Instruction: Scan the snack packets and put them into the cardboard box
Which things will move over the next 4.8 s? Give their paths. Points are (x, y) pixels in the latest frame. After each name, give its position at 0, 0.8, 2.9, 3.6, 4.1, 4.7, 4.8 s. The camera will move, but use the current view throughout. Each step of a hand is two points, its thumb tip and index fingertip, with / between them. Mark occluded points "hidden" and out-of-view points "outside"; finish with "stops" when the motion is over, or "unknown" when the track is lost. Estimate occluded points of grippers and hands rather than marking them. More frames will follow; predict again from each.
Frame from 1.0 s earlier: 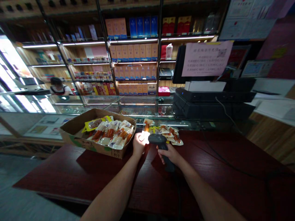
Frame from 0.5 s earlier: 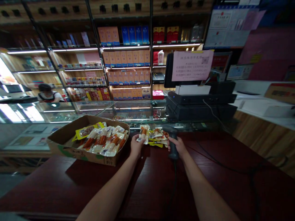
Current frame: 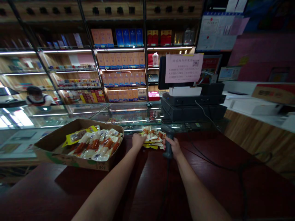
black handheld barcode scanner: (169, 140) (155, 147) (175, 139) (179, 136) (158, 146) (155, 148) (155, 148)
white and orange snack packet: hidden (107, 145) hidden (157, 133) hidden hidden hidden
white and orange snack packet: hidden hidden hidden hidden (110, 137) (111, 131) (115, 131)
left hand: (145, 136)/(142, 136) (108, 149)/(102, 147) unknown
right hand: (165, 137)/(166, 140) (151, 148)/(151, 146) (170, 136)/(170, 136) (175, 134)/(174, 134) (154, 146)/(153, 145) (151, 149)/(151, 147) (151, 150)/(151, 147)

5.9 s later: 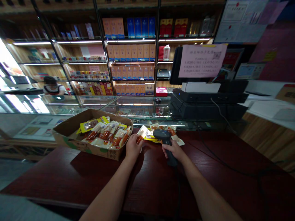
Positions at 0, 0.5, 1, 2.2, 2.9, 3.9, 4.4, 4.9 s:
black handheld barcode scanner: (166, 142) (195, 135) (192, 134) (170, 141) (169, 142) (193, 134) (185, 135) (167, 143)
white and orange snack packet: (140, 138) (163, 129) (169, 130) hidden hidden hidden hidden hidden
white and orange snack packet: (124, 140) (124, 140) (124, 140) hidden (144, 138) (165, 130) (161, 129) hidden
white and orange snack packet: (116, 141) (116, 141) (116, 141) (116, 141) (116, 141) (116, 141) (116, 141) (119, 135)
left hand: (141, 140)/(141, 138) (165, 132)/(160, 132) (174, 128)/(167, 128) unknown
right hand: (163, 144)/(163, 143) (192, 131)/(191, 132) (190, 131)/(188, 131) (166, 142)/(164, 141) (164, 143)/(164, 142) (190, 130)/(188, 131) (180, 132)/(180, 135) (163, 143)/(162, 142)

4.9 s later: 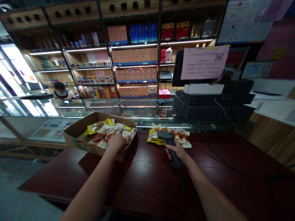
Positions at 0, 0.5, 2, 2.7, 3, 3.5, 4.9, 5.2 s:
black handheld barcode scanner: (170, 145) (171, 144) (198, 136) (195, 135) (178, 139) (173, 143) (170, 144) (185, 138)
white and orange snack packet: (124, 137) (139, 134) (167, 130) (174, 133) hidden hidden hidden hidden
white and orange snack packet: hidden hidden hidden hidden hidden (114, 133) (146, 142) (150, 137)
left hand: (126, 142)/(122, 139) (141, 133)/(136, 131) (169, 132)/(165, 128) (177, 130)/(172, 130) (146, 129)/(144, 128) (118, 134)/(114, 133) (148, 146)/(144, 139) (153, 138)/(150, 134)
right hand: (166, 145)/(165, 144) (166, 145)/(165, 144) (197, 132)/(194, 131) (193, 132)/(191, 134) (174, 139)/(174, 140) (168, 143)/(166, 142) (166, 145)/(165, 144) (180, 135)/(180, 138)

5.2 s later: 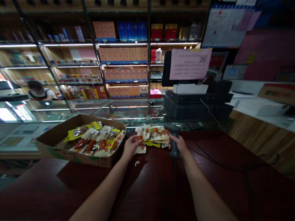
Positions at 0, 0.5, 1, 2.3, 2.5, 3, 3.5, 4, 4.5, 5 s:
black handheld barcode scanner: (174, 138) (179, 135) (174, 137) (160, 145) (160, 145) (158, 146) (157, 147) (171, 140) (185, 135) (182, 134)
white and orange snack packet: (140, 139) (156, 131) hidden hidden hidden hidden hidden hidden hidden hidden
white and orange snack packet: hidden hidden hidden (109, 140) (110, 132) (134, 147) (133, 147) (139, 145) (159, 130) (163, 130)
left hand: (143, 140)/(140, 136) (159, 131)/(156, 129) (153, 129)/(152, 128) (110, 143)/(106, 141) (116, 136)/(111, 133) (137, 150)/(134, 147) (137, 150)/(134, 146) (142, 147)/(139, 144) (162, 131)/(160, 130) (166, 131)/(162, 130)
right hand: (169, 136)/(169, 138) (176, 132)/(176, 135) (170, 134)/(171, 137) (156, 146)/(155, 144) (156, 146)/(155, 145) (154, 148)/(153, 147) (153, 149)/(152, 148) (167, 137)/(167, 139) (182, 131)/(181, 133) (180, 131)/(179, 134)

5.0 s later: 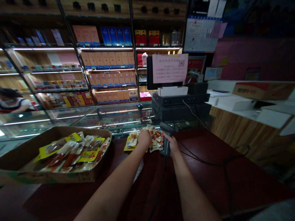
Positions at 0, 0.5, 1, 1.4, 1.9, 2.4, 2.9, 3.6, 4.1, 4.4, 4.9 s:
black handheld barcode scanner: (166, 137) (153, 144) (145, 150) (145, 151) (144, 151) (143, 152) (142, 154) (156, 143) (161, 140) (154, 143) (141, 155)
white and orange snack packet: hidden hidden (65, 150) (93, 149) (94, 148) (118, 154) (118, 155) (123, 144) (136, 137) hidden hidden
left hand: (153, 134)/(149, 134) (104, 139)/(101, 138) (69, 151)/(64, 150) (81, 146)/(84, 146) (97, 153)/(91, 151) (120, 158)/(117, 155) (120, 159)/(117, 155) (124, 146)/(123, 144) (138, 138)/(135, 139) (128, 137)/(127, 136) (76, 157)/(72, 156)
right hand: (164, 134)/(164, 136) (149, 143)/(149, 145) (141, 152)/(141, 153) (141, 152)/(140, 151) (140, 153)/(139, 151) (139, 154)/(139, 152) (137, 156)/(138, 155) (151, 141)/(152, 143) (157, 138)/(156, 138) (150, 142)/(150, 143) (137, 157)/(136, 154)

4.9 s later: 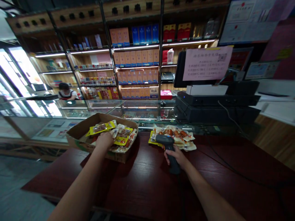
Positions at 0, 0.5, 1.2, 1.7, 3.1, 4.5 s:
black handheld barcode scanner: (169, 150) (169, 150) (168, 149) (171, 147) (180, 142) (171, 148)
white and orange snack packet: (111, 135) (120, 128) (145, 147) (145, 147) hidden hidden
left hand: (113, 139)/(109, 137) (123, 132)/(120, 128) (147, 149)/(144, 144) (147, 149)/(145, 145) (133, 127)/(131, 126) (144, 149)/(144, 144)
right hand: (166, 150)/(164, 148) (166, 151)/(164, 148) (165, 151)/(163, 150) (167, 148)/(166, 146) (176, 142)/(173, 141) (167, 150)/(165, 148)

